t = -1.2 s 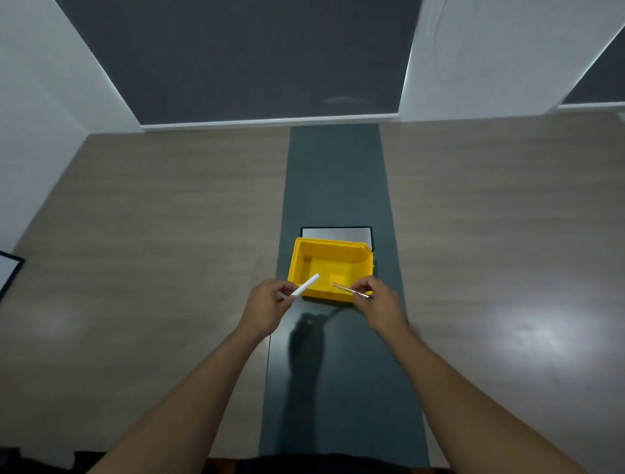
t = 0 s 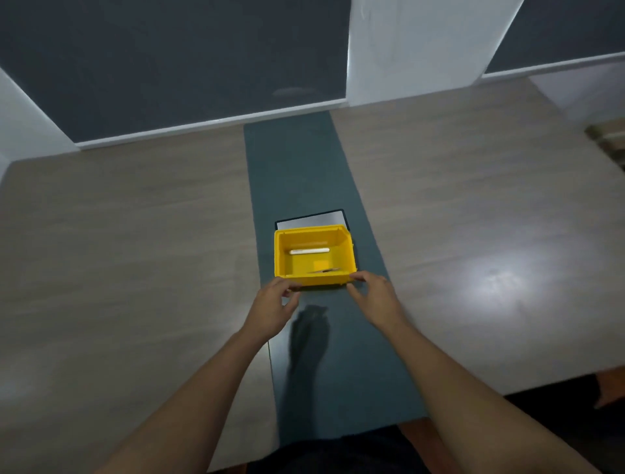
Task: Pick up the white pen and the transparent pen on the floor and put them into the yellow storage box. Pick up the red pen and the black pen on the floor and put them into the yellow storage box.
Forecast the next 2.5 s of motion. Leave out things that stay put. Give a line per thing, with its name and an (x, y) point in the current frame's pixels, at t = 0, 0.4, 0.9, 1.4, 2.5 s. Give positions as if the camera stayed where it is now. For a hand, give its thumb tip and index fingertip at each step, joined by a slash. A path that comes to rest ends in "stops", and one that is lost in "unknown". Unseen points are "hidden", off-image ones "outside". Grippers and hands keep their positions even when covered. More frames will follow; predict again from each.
left hand: (297, 294)/(302, 287) (306, 363)/(312, 354) outside outside outside
right hand: (348, 287)/(350, 279) (371, 369)/(376, 357) outside outside outside

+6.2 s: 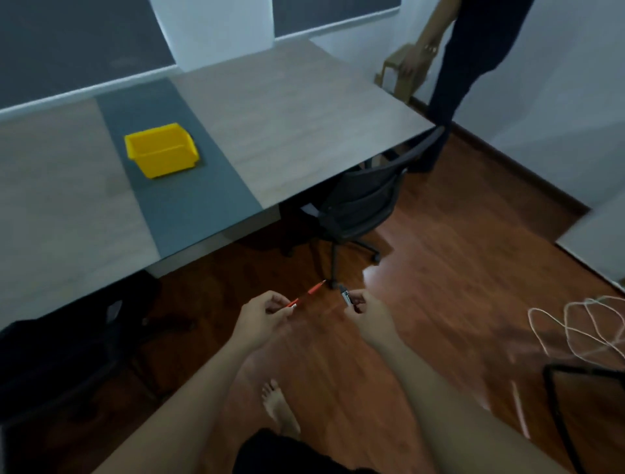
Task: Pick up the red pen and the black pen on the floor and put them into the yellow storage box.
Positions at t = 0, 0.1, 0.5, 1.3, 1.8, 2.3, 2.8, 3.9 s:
red pen: hidden (284, 280) (234, 235) (199, 175) (157, 143) (133, 130) (154, 143) (158, 144)
black pen: (349, 299) (325, 280) (270, 231) (231, 165) (196, 135) (173, 126) (166, 134) (153, 135)
right hand: (346, 311)/(346, 299) (326, 292)/(324, 281) (274, 241)/(274, 232) (236, 170)/(233, 166) (200, 139)/(197, 135) (178, 130)/(177, 127) (170, 135)/(168, 136) (190, 134)/(198, 148)

